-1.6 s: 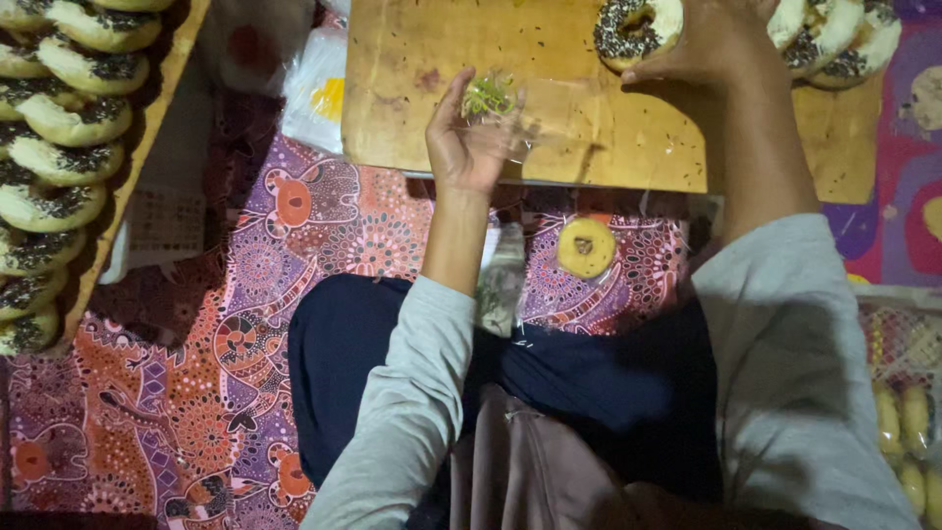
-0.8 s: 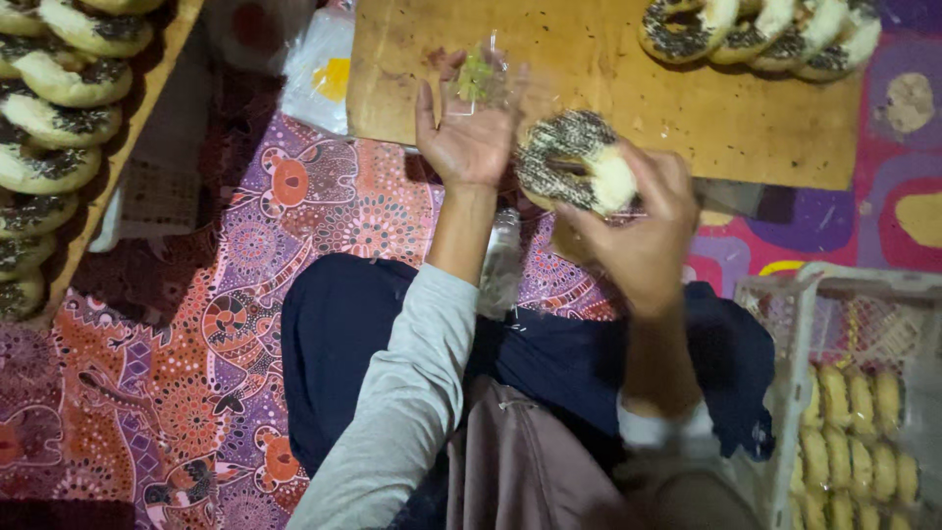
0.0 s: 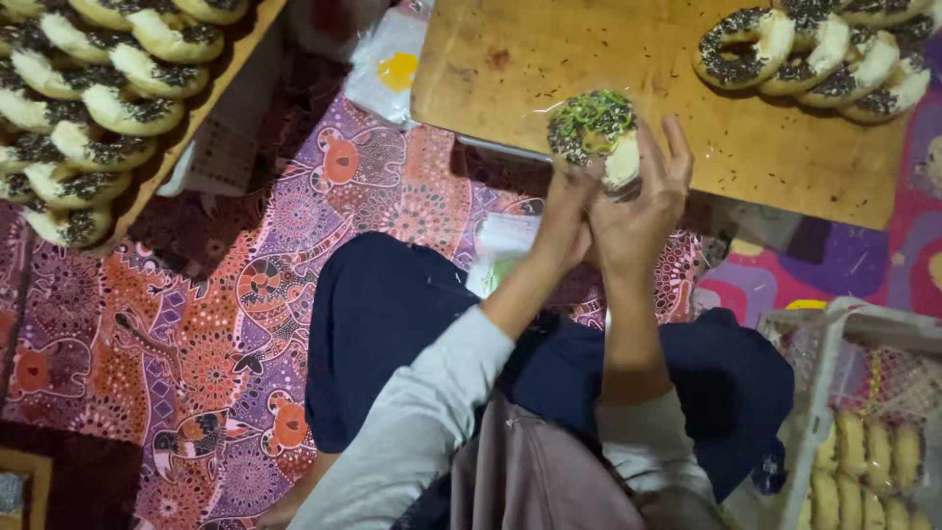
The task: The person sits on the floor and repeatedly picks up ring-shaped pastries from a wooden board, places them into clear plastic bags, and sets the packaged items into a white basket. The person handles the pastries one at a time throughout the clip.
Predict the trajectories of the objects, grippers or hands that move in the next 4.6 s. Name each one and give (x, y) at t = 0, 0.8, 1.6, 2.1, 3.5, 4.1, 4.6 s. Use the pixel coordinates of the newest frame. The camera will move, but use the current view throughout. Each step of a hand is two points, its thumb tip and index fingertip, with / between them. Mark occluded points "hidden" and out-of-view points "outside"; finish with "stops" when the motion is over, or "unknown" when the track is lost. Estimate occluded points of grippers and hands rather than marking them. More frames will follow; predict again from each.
ring donut with chocolate sprinkles and white topping: (595, 137) (397, 317) (406, 303) (379, 249) (612, 234) stops
clear plastic bag with green print: (592, 127) (398, 301) (401, 298) (378, 252) (610, 242) stops
clear plastic bag with green print: hidden hidden hidden hidden (519, 218) (618, 135) (582, 101)
left hand: (585, 162)/(579, 132) (380, 279)/(389, 274) (360, 272)/(354, 254) (355, 285)/(355, 300) (511, 190)/(512, 178) (598, 119)/(595, 72) (534, 71)/(581, 63)
right hand: (570, 172)/(634, 118) (399, 299)/(404, 291) (429, 298)/(418, 265) (427, 249)/(434, 261) (554, 195)/(552, 187) (607, 193)/(606, 155) (726, 110)/(776, 27)

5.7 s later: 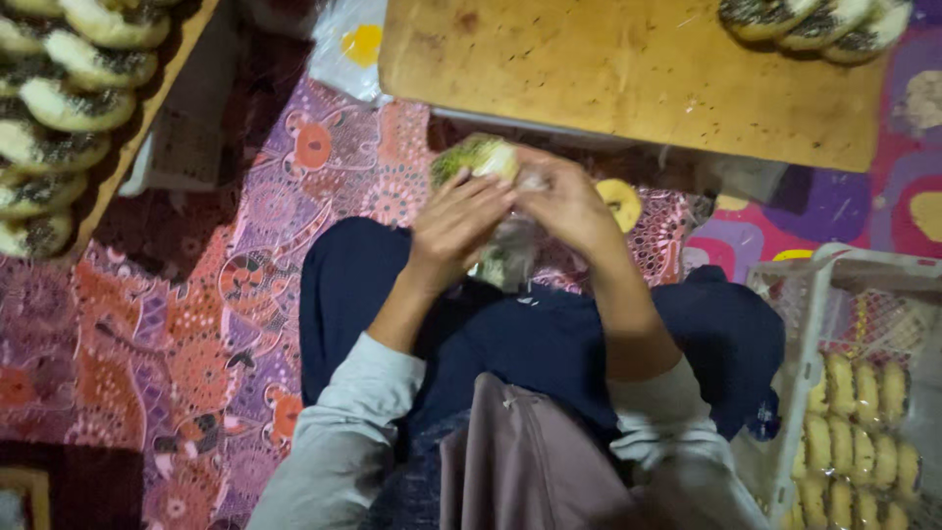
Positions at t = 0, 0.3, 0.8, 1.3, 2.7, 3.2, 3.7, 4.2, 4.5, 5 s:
ring donut with chocolate sprinkles and white topping: (617, 205) (617, 205) (617, 205) (617, 205) (617, 205) (636, 146) (921, 321) hidden hidden hidden
ring donut with chocolate sprinkles and white topping: (475, 169) (396, 263) (397, 261) (419, 232) (601, 188) (620, 130) (925, 307) hidden hidden hidden
yellow ring donut in clear wrapper: (596, 200) (596, 200) (596, 200) (596, 200) (596, 200) (606, 164) hidden hidden hidden hidden
clear plastic bag with green print: (617, 205) (617, 205) (617, 205) (617, 205) (617, 205) (619, 150) (915, 322) hidden hidden hidden
clear plastic bag with green print: (471, 169) (396, 254) (396, 258) (419, 232) (597, 190) (620, 130) (925, 307) hidden hidden hidden
clear plastic bag with green print: hidden hidden hidden hidden hidden hidden (531, 193) (522, 195) (519, 196) (540, 174)
left hand: (504, 217)/(512, 192) (366, 236)/(369, 235) (381, 236)/(387, 225) (374, 239)/(365, 216) (564, 194)/(555, 187) (624, 126)/(620, 118) (526, 168)/(516, 157) (515, 185)/(513, 182) (506, 195)/(510, 190) (523, 140)/(528, 122)
right hand: (504, 193)/(496, 153) (405, 264)/(400, 254) (392, 243)/(371, 223) (424, 265)/(426, 219) (625, 173)/(609, 173) (642, 126)/(639, 126) (923, 314)/outside (692, 204)/(701, 170) (569, 164)/(599, 117) (566, 150)/(562, 139)

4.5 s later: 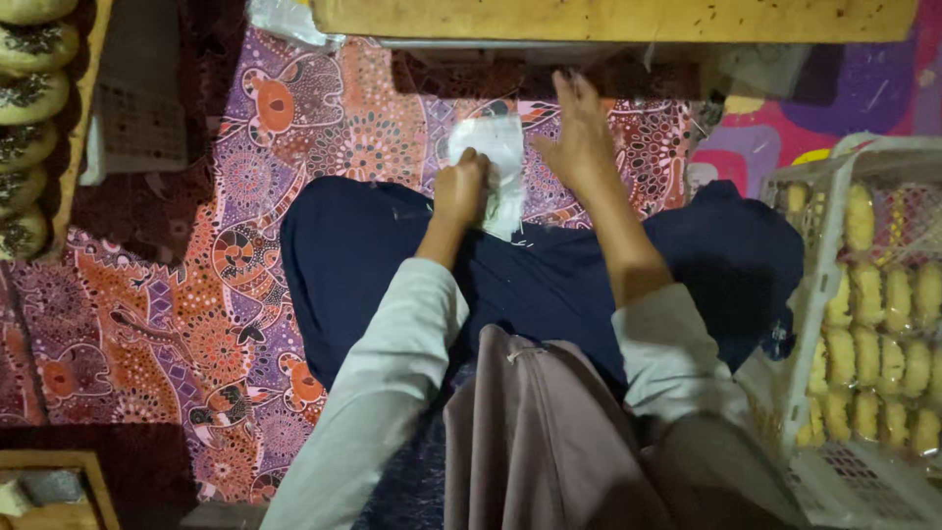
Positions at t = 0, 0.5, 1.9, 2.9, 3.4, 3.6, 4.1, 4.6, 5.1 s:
ring donut with chocolate sprinkles and white topping: hidden hidden outside (520, 96) (379, 294) (379, 302) (369, 263) (334, 222) (440, 203)
clear plastic bag with green print: (493, 174) (494, 154) (547, 6) (512, 95) (383, 274) (379, 298) (372, 253) (335, 225) (440, 203)
left hand: (480, 175)/(482, 170) (470, 120)/(471, 98) outside (554, 196)/(545, 153) (334, 262)/(340, 245) (346, 266)/(352, 255) (335, 259)/(279, 244) (288, 267)/(299, 275) (411, 228)/(409, 232)
right hand: (535, 133)/(559, 75) (515, 123)/(510, 111) outside (523, 140)/(542, 69) (366, 291)/(363, 283) (346, 281)/(321, 255) (396, 264)/(389, 238) (371, 212)/(389, 224) (471, 187)/(469, 177)

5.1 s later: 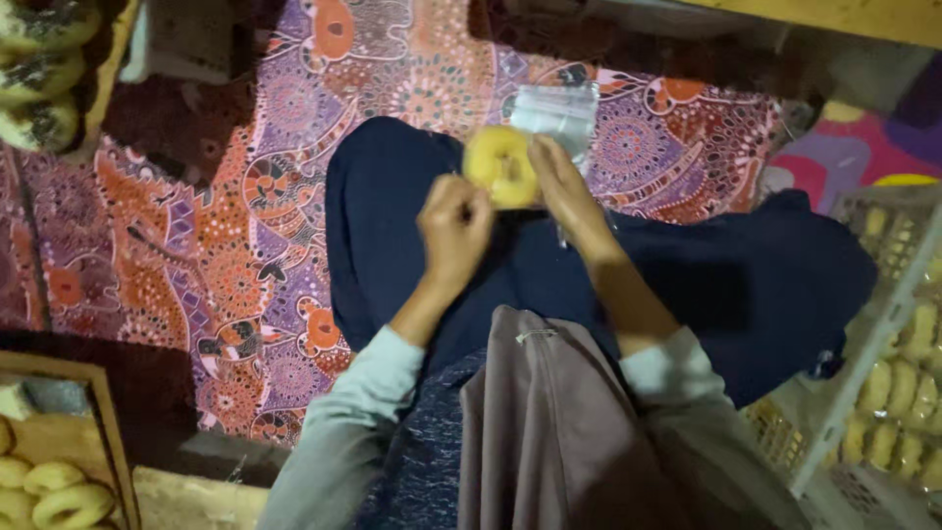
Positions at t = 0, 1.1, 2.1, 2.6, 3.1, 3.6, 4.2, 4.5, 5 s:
ring donut with chocolate sprinkles and white topping: (503, 168) (663, 157) stops
ring donut with chocolate sprinkles and white topping: hidden hidden outside outside (440, 271) (407, 264) (441, 200) (428, 236) (497, 183)
clear plastic bag with green print: (503, 168) (662, 158) stops
clear plastic bag with green print: hidden (656, 108) outside outside (435, 261) (400, 262) (435, 202) (425, 234) (497, 183)
left hand: (483, 192)/(479, 196) (564, 66)/(564, 46) outside (679, 25)/outside (412, 201)/(422, 194) (405, 219)/(412, 207) (390, 199)/(398, 196) (393, 190)/(398, 188) (470, 196)/(459, 200)
right hand: (540, 154)/(536, 144) (623, 133)/(616, 110) outside (690, 8)/outside (463, 210)/(464, 208) (499, 155)/(496, 116) (488, 160)/(472, 166) (455, 165)/(451, 189) (506, 167)/(532, 143)

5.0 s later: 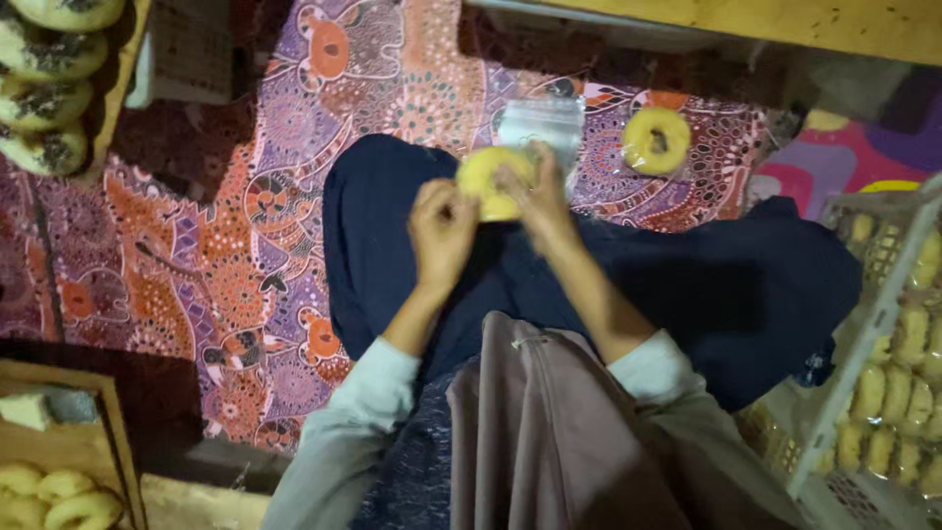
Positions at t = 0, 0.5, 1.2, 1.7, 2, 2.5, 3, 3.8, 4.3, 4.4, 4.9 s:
ring donut with chocolate sprinkles and white topping: (496, 183) (664, 131) stops
ring donut with chocolate sprinkles and white topping: outside outside outside outside outside outside outside (545, 146) (368, 266) (364, 262) (373, 224)
clear plastic bag with green print: (496, 183) (663, 134) stops
clear plastic bag with green print: hidden (552, 135) (586, 101) (803, 69) outside outside outside (542, 148) (368, 249) (362, 259) (373, 218)
left hand: (471, 200)/(460, 203) (525, 138)/(529, 129) (562, 106)/(561, 75) (657, 20)/(659, 18) (744, 52)/(776, 15) outside outside (554, 216)/(548, 173) (389, 220)/(395, 207) (395, 222)/(403, 211) (404, 242)/(369, 214)
right hand: (507, 172)/(533, 148) (593, 90)/(617, 54) (575, 81)/(574, 77) (706, 42)/(702, 25) (761, 90)/(783, 31) outside (827, 97)/outside (556, 179)/(553, 95) (408, 240)/(402, 222) (403, 232)/(378, 203) (449, 232)/(442, 190)

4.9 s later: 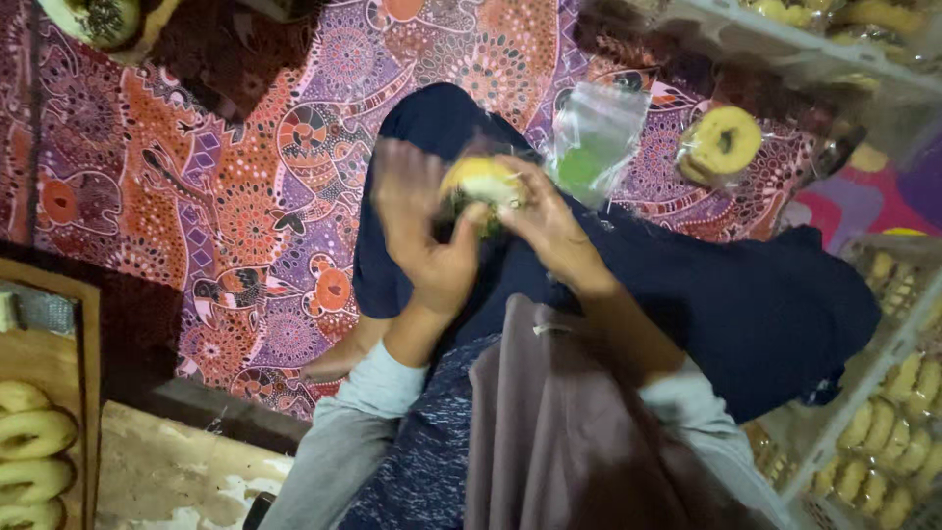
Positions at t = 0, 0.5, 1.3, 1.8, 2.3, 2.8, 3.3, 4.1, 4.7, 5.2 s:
ring donut with chocolate sprinkles and white topping: (484, 196) (467, 151) (541, 147) (735, 115) (741, 190) (747, 211) (747, 211) (747, 211) hidden hidden
clear plastic bag with green print: (484, 188) (473, 158) (546, 146) (734, 118) (741, 191) (716, 231) (716, 231) (716, 231) hidden hidden
wooden tray with rows of sprinkled donuts: (103, 22) (103, 22) (103, 22) (103, 22) (107, 8) (137, 28) outside outside outside outside
left hand: (470, 216)/(436, 181) (409, 192)/(412, 203) (548, 129)/(537, 94) (677, 110)/(675, 97) (81, 128)/(86, 116) (221, 190)/(228, 172) (147, 163)/(159, 168) (304, 173)/(330, 177) (478, 154)/(493, 162) (651, 158)/(676, 164)
right hand: (503, 211)/(500, 165) (524, 141)/(526, 150) (562, 138)/(563, 140) (711, 145)/(761, 118) (693, 180)/(691, 163) (395, 122)/(384, 116) (533, 68)/(538, 42) (705, 67)/(707, 44) outside outside

